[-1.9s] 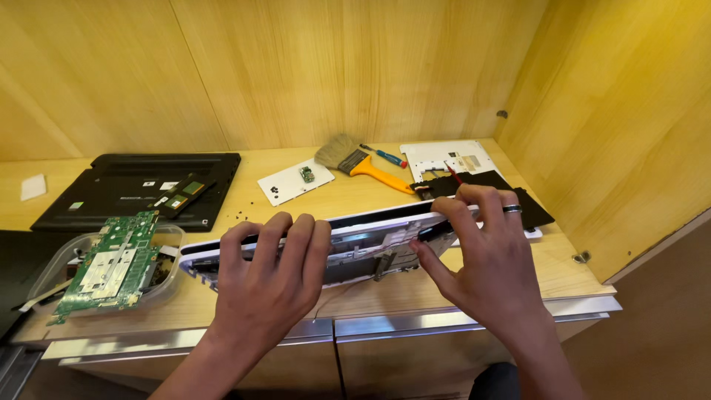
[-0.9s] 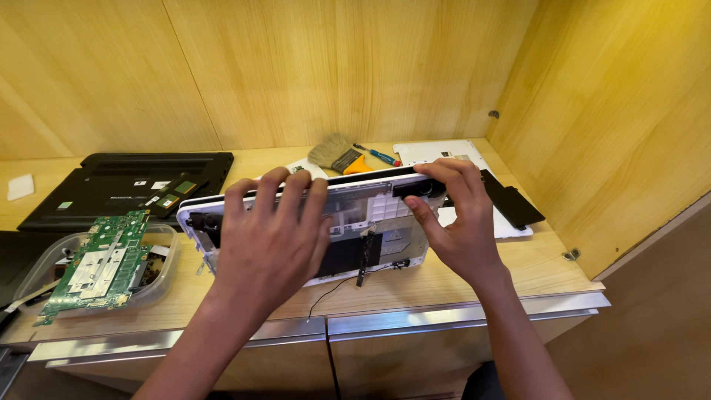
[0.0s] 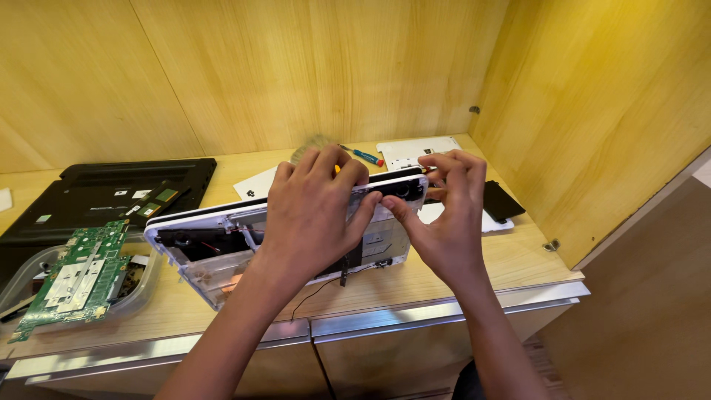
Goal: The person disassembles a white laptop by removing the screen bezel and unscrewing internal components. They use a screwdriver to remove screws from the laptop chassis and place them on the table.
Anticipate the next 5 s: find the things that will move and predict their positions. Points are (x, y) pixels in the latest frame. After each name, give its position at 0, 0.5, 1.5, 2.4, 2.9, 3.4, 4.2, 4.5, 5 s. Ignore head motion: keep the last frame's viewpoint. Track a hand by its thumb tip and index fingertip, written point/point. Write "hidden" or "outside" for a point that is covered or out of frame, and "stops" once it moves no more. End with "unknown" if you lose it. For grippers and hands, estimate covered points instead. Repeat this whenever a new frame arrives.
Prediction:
white laptop: (298, 240) (297, 242) (314, 222) (320, 269) (322, 269) (316, 269) stops
red-handled screwdriver: (418, 171) (418, 171) (451, 187) (446, 191) (431, 175) (370, 156) (370, 160) stops
small black speaker module: (400, 191) (397, 191) (380, 163) (367, 207) (363, 210) stops
left hand: (373, 198)/(359, 187) (376, 198)/(366, 186) (358, 163)/(347, 157) (353, 204)/(344, 202) (333, 211)/(337, 195) (226, 187)/(229, 186) (248, 200)/(246, 203) (254, 195)/(250, 196) (254, 186)/(252, 187)
right hand: (385, 201)/(422, 166) (408, 196)/(424, 175) (457, 204)/(465, 194) (457, 204)/(463, 194) (441, 188)/(442, 178) (370, 162)/(376, 148) (372, 165)/(376, 153) stops

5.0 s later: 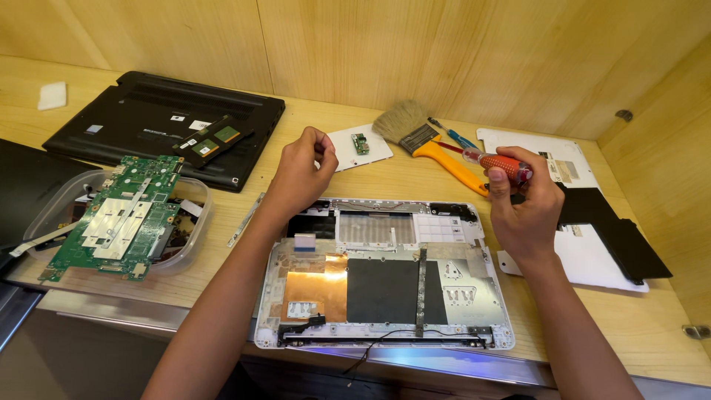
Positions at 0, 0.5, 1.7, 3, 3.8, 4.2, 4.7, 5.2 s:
white laptop: (382, 271) (382, 271) (378, 281) (408, 232) (408, 283) (406, 274) (406, 264) (405, 254)
red-handled screwdriver: (491, 162) (482, 162) (589, 193) hidden (543, 217) stops
black ASUS screen bezel: hidden hidden hidden hidden (446, 252) (419, 210) (416, 195) (415, 192)
left hand: (330, 150)/(327, 150) (334, 162)/(336, 158) (369, 206)/(366, 192) (394, 171)/(391, 157) (387, 238)/(380, 230) (406, 160)/(369, 172) (409, 142)/(370, 154) (407, 143)/(368, 155)
right hand: (499, 168)/(506, 153) (481, 170)/(490, 154) (578, 210)/(605, 204) (483, 223)/(518, 164) (507, 356)/(498, 355) (467, 389)/(468, 386) (488, 361)/(497, 346) (487, 359)/(540, 326)

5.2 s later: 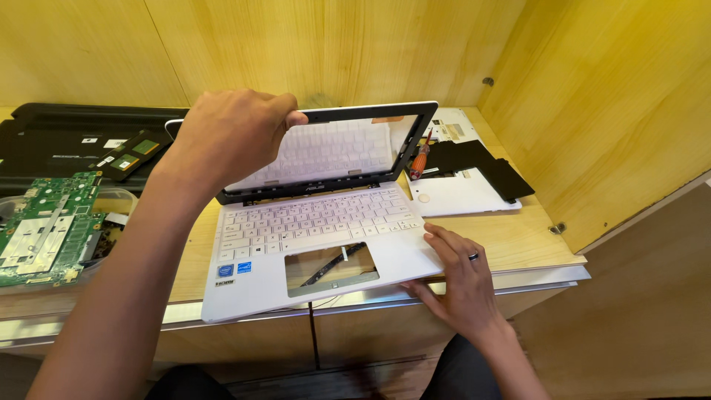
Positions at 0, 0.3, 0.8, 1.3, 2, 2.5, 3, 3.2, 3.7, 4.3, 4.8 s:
white laptop: (317, 206) (315, 202) (313, 190) (313, 187) (314, 185) (316, 185) (315, 186) (314, 186) (314, 188) (314, 184) (313, 181)
black ASUS screen bezel: (314, 153) (317, 152) (306, 127) (305, 122) stops
left hand: (296, 113)/(268, 129) (303, 126)/(273, 134) (271, 73)/(289, 82) (284, 72)/(276, 64) (223, 139)/(193, 110) (218, 137)/(204, 126) (218, 143)/(200, 128) (216, 141)/(196, 126) (217, 149)/(197, 131) (207, 104)/(188, 98) (209, 98)/(198, 95)
right hand: (403, 280)/(429, 237) (406, 281)/(397, 256) (409, 275)/(395, 258) (405, 275)/(395, 258) (398, 153)/(405, 133) (395, 132)/(405, 117) (394, 135)/(404, 116) (394, 136)/(405, 115) (396, 140)/(407, 118) (398, 95)/(412, 70) (402, 104)/(415, 74)

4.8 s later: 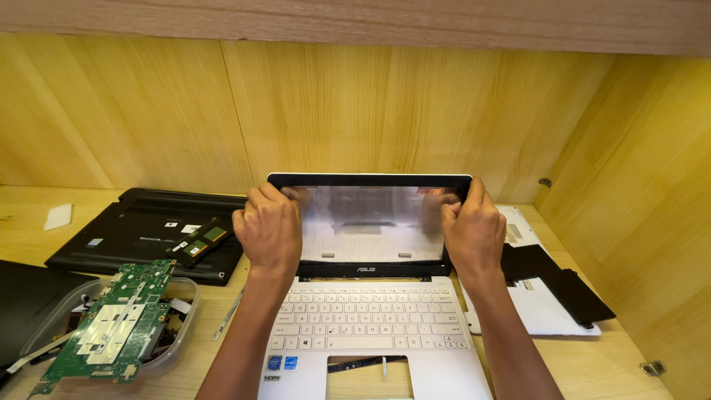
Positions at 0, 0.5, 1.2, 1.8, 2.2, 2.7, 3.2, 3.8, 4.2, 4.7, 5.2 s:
white laptop: (367, 282) (364, 286) (368, 295) (363, 300) (362, 301) (364, 305) (363, 312) (366, 305) stops
black ASUS screen bezel: (368, 224) (366, 224) (368, 225) (366, 225) (365, 224) (363, 228) (364, 234) (370, 229) (371, 230) (368, 242) (363, 222)
left hand: (280, 201)/(272, 199) (283, 191)/(268, 171) (279, 182)/(280, 185) (311, 186)/(318, 179) (323, 180)/(323, 175) (317, 186)/(319, 181) (291, 190)/(300, 181) (289, 265)/(271, 257) (288, 269)/(274, 274) (282, 273)/(271, 275) (276, 258)/(271, 267)
right hand: (459, 209)/(473, 183) (455, 205)/(462, 173) (465, 191)/(462, 182) (447, 183)/(444, 177) (438, 177)/(431, 177) (435, 180)/(431, 181) (448, 200)/(446, 187) (445, 254)/(460, 250) (448, 266)/(467, 250) (454, 274)/(467, 255) (443, 272)/(457, 246)

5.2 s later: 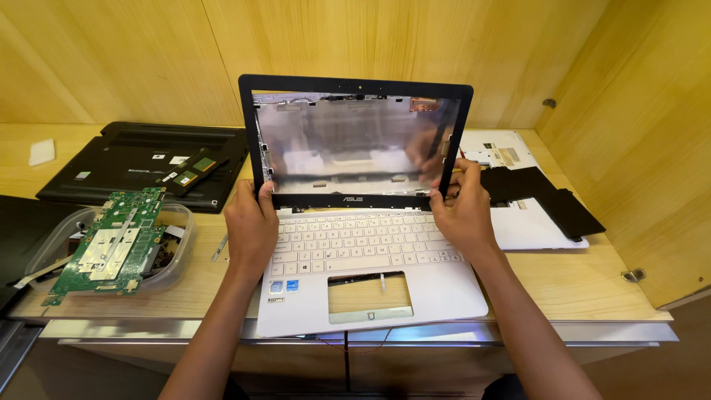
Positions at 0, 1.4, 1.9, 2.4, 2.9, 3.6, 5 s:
black ASUS screen bezel: (354, 143) (363, 116) (363, 119) (369, 121) (546, 48) (543, 133) (511, 188)
left hand: (266, 182)/(262, 192) (288, 192)/(276, 183) (278, 187)/(276, 188) (265, 192)/(274, 181) (274, 195)/(275, 177) (270, 194)/(265, 178) (271, 185)/(264, 188)
right hand: (437, 193)/(452, 166) (453, 188)/(475, 145) (461, 190)/(470, 149) (460, 178)/(465, 164) (553, 167)/(554, 168) (551, 200)/(549, 200) (441, 284)/(449, 271)

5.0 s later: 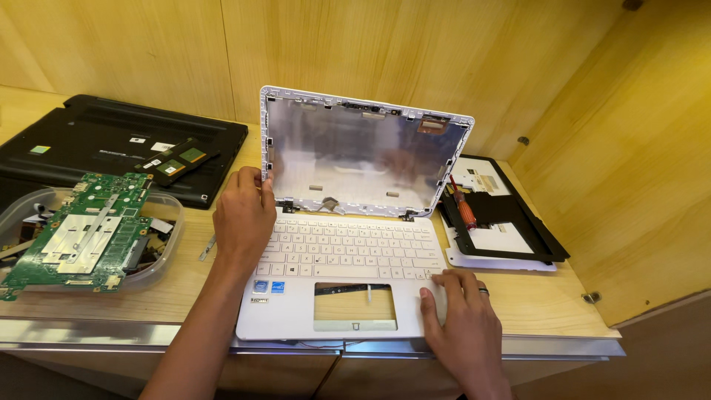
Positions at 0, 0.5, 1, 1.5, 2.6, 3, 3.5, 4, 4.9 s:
white laptop: (353, 222) (348, 222) (353, 221) (351, 224) (352, 224) (364, 215) (354, 188) (357, 183) (361, 179)
small black speaker module: hidden hidden hidden hidden hidden (392, 317) (363, 302) (337, 303) (468, 206)
left hand: (267, 182)/(259, 183) (233, 175)/(240, 178) (311, 279)/(305, 255) (290, 360)/(285, 289) (252, 305)/(279, 284) (265, 245)/(272, 230) (269, 195)/(268, 180) (271, 177)/(271, 159) (271, 180)/(271, 153)
right hand: (426, 295)/(434, 283) (431, 289)/(437, 277) (415, 343)/(421, 286) (412, 339)/(409, 299) (423, 318)/(415, 295) (453, 260)/(460, 248) (366, 335)/(373, 298) (334, 329)/(338, 294) (464, 214)/(480, 203)

